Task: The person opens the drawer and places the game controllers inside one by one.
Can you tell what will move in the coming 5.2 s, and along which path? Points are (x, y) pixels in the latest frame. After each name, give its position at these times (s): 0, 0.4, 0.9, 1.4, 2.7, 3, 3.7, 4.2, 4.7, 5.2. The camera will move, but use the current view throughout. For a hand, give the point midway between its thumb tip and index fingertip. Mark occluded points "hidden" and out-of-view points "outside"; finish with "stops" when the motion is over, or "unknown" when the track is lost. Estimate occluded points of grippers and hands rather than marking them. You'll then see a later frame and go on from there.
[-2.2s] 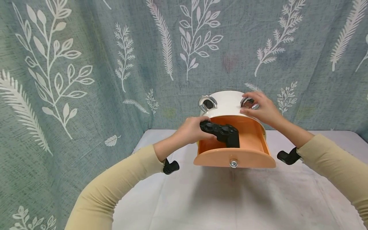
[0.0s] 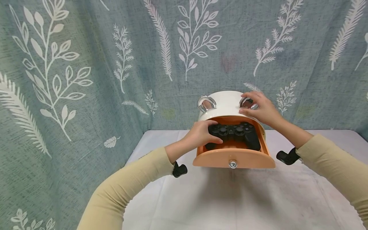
orange drawer with silver knob: (233, 157) (233, 157) (233, 157) (233, 157) (234, 156) (232, 147) (231, 135) (230, 129) (230, 125) (230, 125)
left hand: (214, 132) (213, 131) (207, 130) (209, 138) (231, 165) (229, 156) (227, 141) (226, 134) (227, 129) (227, 129)

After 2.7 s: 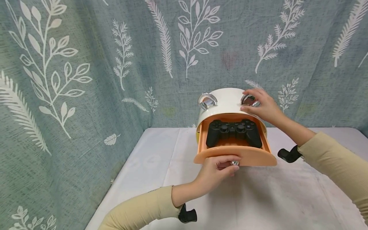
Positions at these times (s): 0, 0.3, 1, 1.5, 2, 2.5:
orange drawer with silver knob: (235, 154) (234, 145) (232, 133) (231, 127) (231, 123) (231, 123)
left hand: (233, 163) (231, 154) (228, 139) (227, 132) (229, 127) (228, 127)

